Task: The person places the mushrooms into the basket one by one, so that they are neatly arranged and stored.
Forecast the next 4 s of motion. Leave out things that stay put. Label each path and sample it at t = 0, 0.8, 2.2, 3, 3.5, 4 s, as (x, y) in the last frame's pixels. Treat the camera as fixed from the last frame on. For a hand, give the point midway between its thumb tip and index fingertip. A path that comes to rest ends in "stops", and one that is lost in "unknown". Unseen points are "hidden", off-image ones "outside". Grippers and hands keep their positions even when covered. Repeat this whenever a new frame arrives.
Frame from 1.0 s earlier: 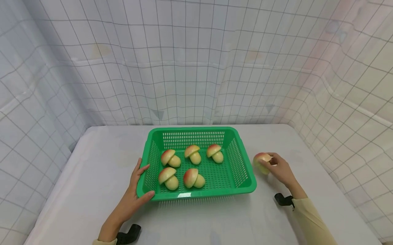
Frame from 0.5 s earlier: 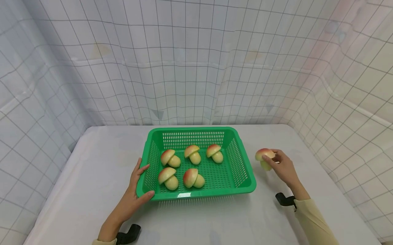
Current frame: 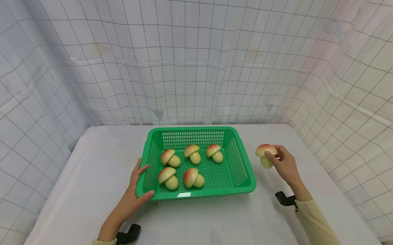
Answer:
yellow toy mushroom with red-tinted cap: (266, 155) (256, 153) (229, 157) (220, 168) (219, 172) (219, 174)
right hand: (260, 150) (249, 148) (218, 155) (209, 166) (207, 169) (209, 170)

